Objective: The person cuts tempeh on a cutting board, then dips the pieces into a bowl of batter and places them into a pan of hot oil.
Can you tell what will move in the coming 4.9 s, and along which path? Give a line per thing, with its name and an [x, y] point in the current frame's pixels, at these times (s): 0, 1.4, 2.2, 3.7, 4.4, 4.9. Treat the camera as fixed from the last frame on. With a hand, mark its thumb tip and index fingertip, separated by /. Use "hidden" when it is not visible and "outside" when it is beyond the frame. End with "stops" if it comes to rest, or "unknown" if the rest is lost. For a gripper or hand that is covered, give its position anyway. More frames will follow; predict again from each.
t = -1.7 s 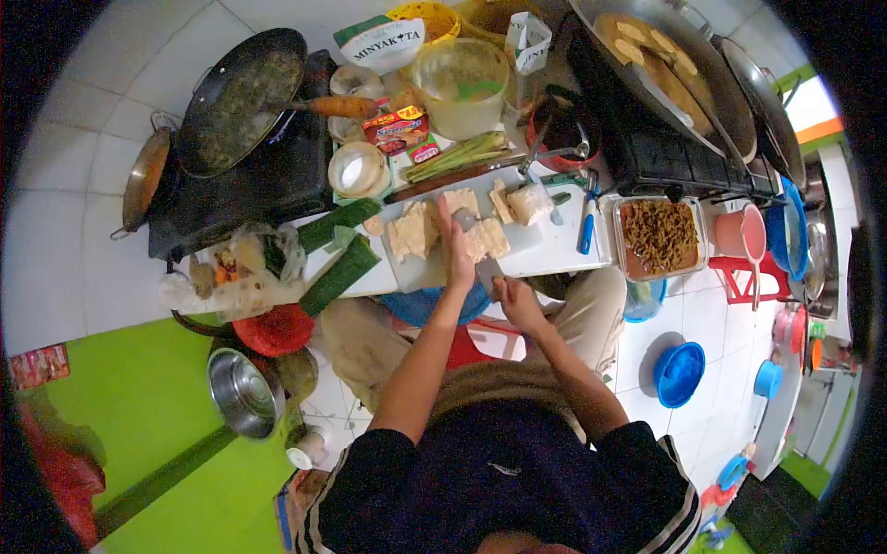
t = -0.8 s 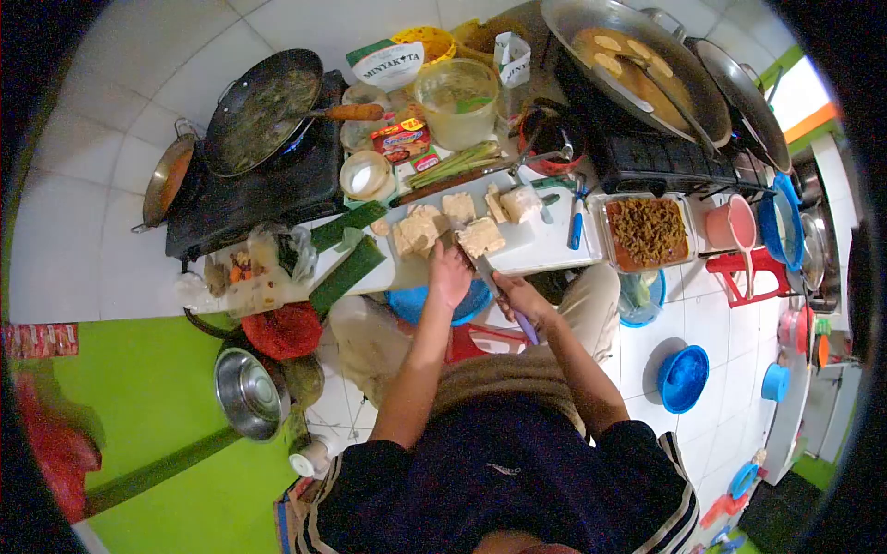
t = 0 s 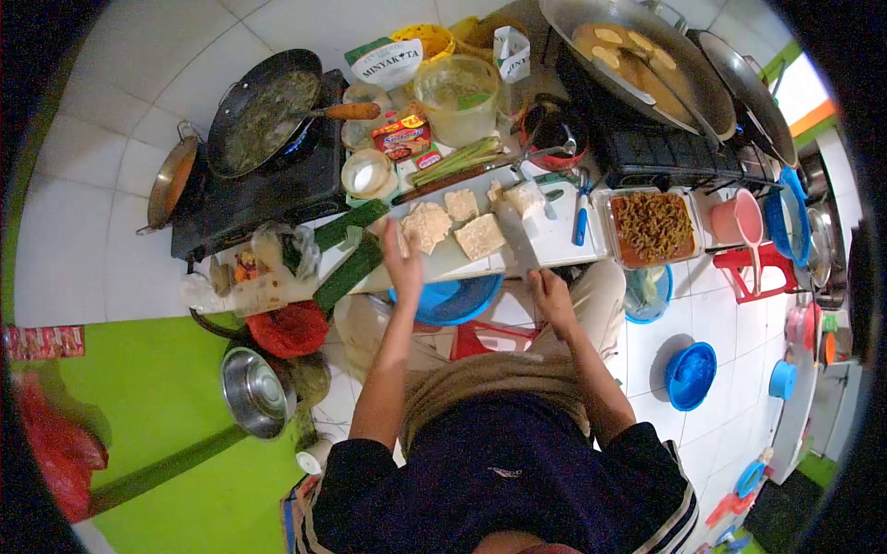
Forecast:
knife with purple handle: [525, 259] [519, 248] [515, 247] [503, 254] [501, 258] [499, 261]
left hand: [415, 234]/[399, 221] [491, 278]/[496, 230] [488, 281]/[496, 231] unknown
right hand: [532, 273]/[535, 279] [526, 255]/[524, 268] [520, 258]/[523, 270] [509, 256]/[513, 270] [506, 262]/[514, 274] [505, 268]/[511, 277]

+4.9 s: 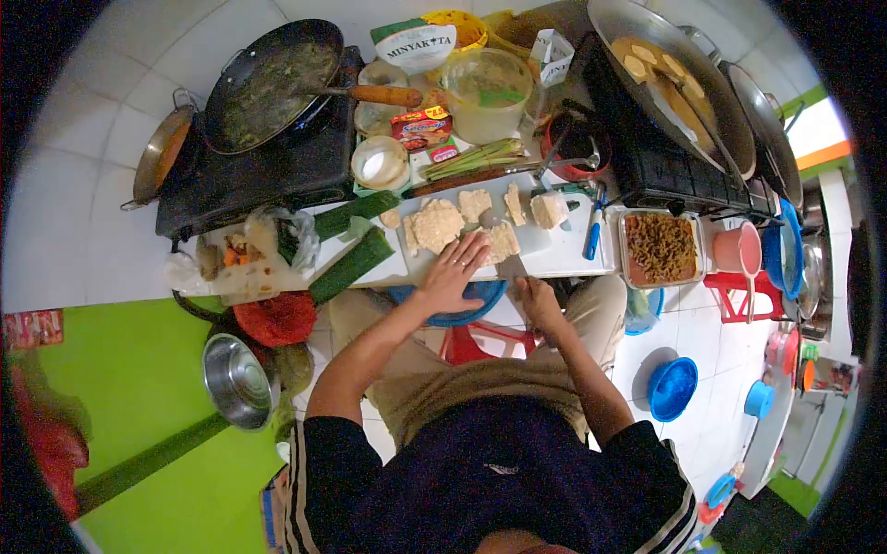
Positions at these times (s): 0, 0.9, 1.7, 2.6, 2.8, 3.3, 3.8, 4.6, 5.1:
knife with purple handle: [511, 269] [501, 267] [496, 270] [501, 276] [506, 284] [507, 298] [497, 311] [539, 266] [530, 267]
thin tempeh slice: hidden hidden hidden hidden hidden [462, 254] [457, 228] [442, 225] [442, 225]
right hand: [518, 277]/[522, 286] [506, 266]/[509, 276] [502, 276]/[507, 283] [501, 279]/[506, 296] [508, 274]/[508, 297] [511, 281]/[505, 314] [510, 310]/[507, 341] [549, 278]/[546, 287] [540, 277]/[535, 288]

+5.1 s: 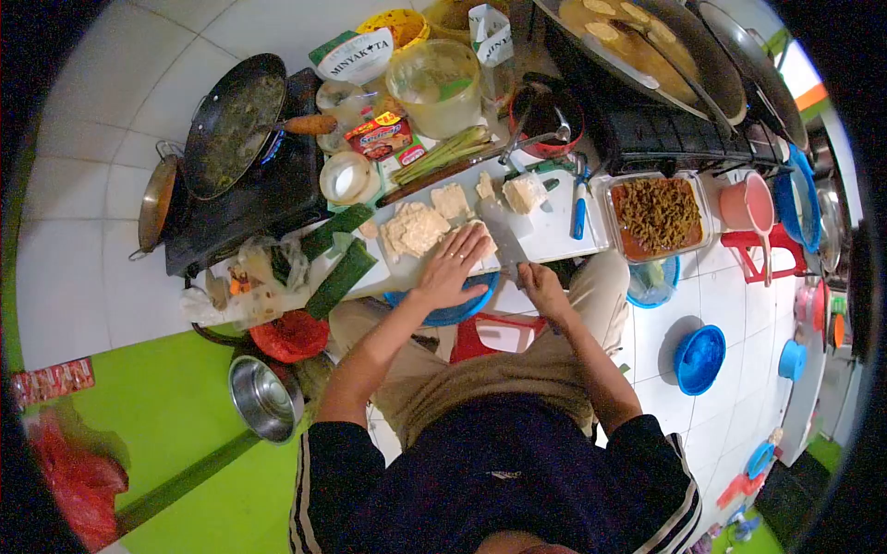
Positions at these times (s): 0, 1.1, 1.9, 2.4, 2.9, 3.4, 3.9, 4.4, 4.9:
knife with purple handle: [513, 256] [505, 253] [509, 241] [506, 251] [506, 251] [502, 256] [502, 264] stops
right hand: [522, 266]/[522, 277] [516, 265]/[516, 272] [512, 250]/[519, 258] [513, 261]/[516, 268] [513, 260]/[517, 269] [514, 267]/[512, 274] [511, 275]/[515, 281] [504, 272]/[510, 276] [506, 274]/[510, 284]

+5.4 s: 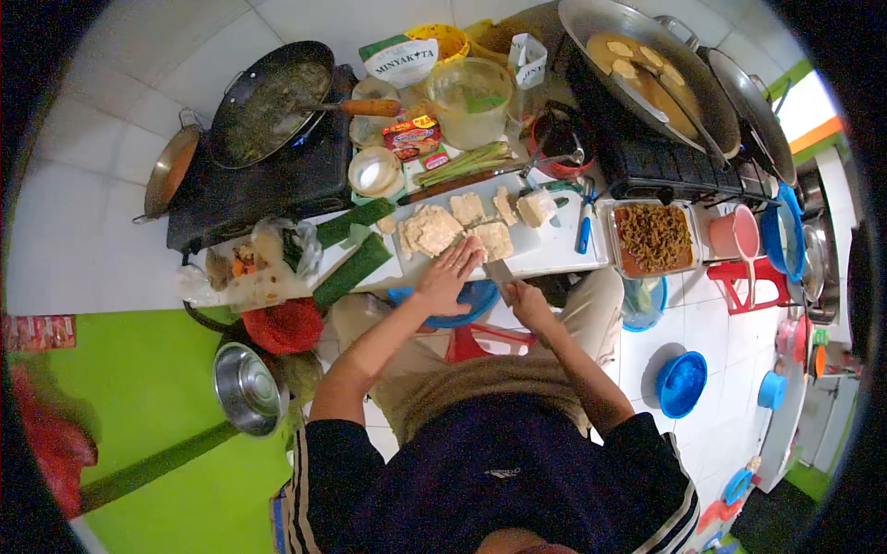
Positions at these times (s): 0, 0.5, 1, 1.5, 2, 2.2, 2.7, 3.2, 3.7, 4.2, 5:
knife with purple handle: [502, 276] [498, 273] [503, 275] [560, 270] [562, 272] [561, 266] [560, 261] [565, 259] [575, 227] [578, 228] [577, 220]
thin tempeh slice: hidden [477, 233] [456, 247] [442, 228] [420, 230] stops
narrow tempeh offcut: [504, 205] [504, 205] [504, 205] [504, 205] [500, 202] [492, 212] [467, 209] [496, 211] [480, 211] [492, 212] [511, 214]
left hand: [469, 306]/[479, 250] [452, 245]/[462, 238] [440, 242]/[452, 234] [447, 220]/[435, 202] [508, 214]/[494, 196] [494, 206]/[485, 195] [460, 197]/[463, 190] [498, 195]/[494, 189] [476, 207]/[480, 200] [482, 230]/[483, 220] [487, 216]/[484, 202]
right hand: [507, 285]/[511, 294] [516, 305]/[512, 289] [516, 315]/[515, 286] [561, 290]/[562, 277] [566, 300]/[566, 287] [565, 294]/[564, 282] [563, 288]/[563, 276] [568, 286]/[570, 274] [579, 264]/[578, 239] [592, 258]/[588, 235] [514, 217]/[515, 228]

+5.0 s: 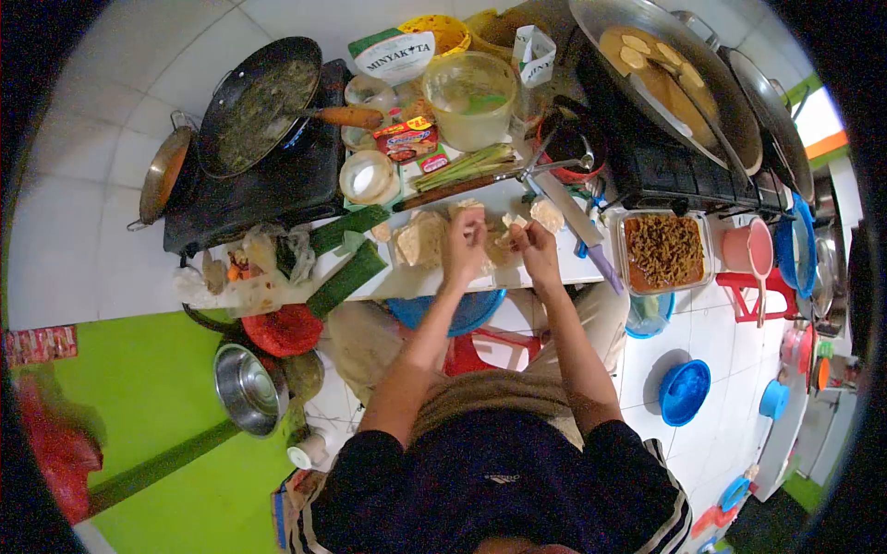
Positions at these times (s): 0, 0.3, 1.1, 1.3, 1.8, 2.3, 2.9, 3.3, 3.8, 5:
narrow tempeh offcut: [514, 222] [524, 228] [509, 219] [484, 212] [476, 212] hidden hidden hidden hidden hidden
left hand: [486, 227]/[483, 212] [469, 214]/[472, 205] [481, 215]/[484, 203] [461, 222]/[467, 213] [461, 221]/[468, 209] [465, 227]/[475, 205] [460, 234]/[469, 205] [457, 243]/[460, 212] [494, 276]/[494, 256] [480, 260]/[475, 234]
right hand: [515, 228]/[516, 239] [532, 232]/[531, 221] [520, 225]/[517, 209] [494, 209]/[490, 190] [488, 211]/[489, 196] [478, 243]/[480, 217] [477, 241]/[483, 211] [476, 231]/[479, 207] [511, 225]/[504, 204] [471, 215]/[468, 203]

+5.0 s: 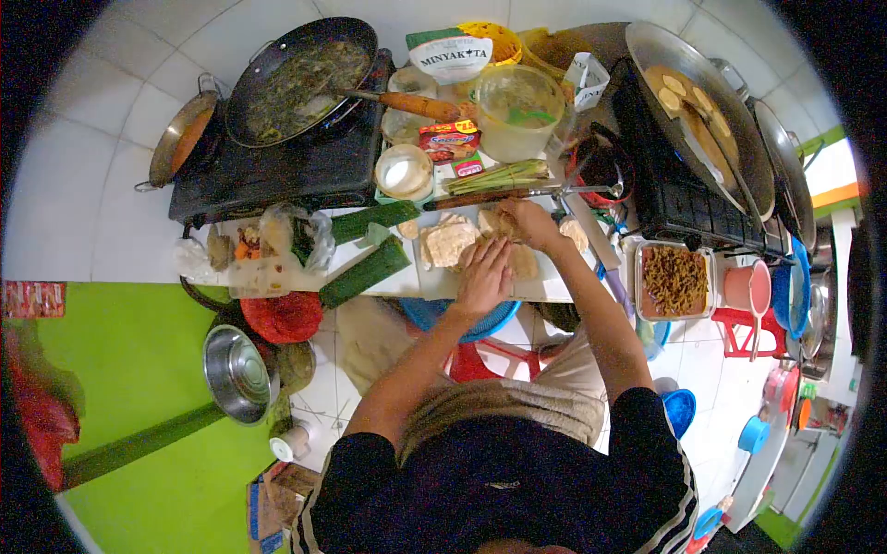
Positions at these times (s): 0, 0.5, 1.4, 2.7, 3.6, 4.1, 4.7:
knife with purple handle: [603, 249] [603, 249] [603, 249] [603, 249] [603, 249] [608, 260] [598, 287]
left hand: [508, 270]/[507, 244] [518, 273]/[504, 247] [494, 245]/[499, 217] [492, 249]/[498, 224] [508, 256]/[508, 223] [490, 273]/[478, 238] [472, 271]/[464, 241]
right hand: [504, 225]/[502, 213] [511, 240]/[508, 218] [508, 258]/[511, 236] [513, 247]/[516, 224] [514, 277]/[520, 258] [617, 299]/[618, 282] [616, 328]/[609, 301]

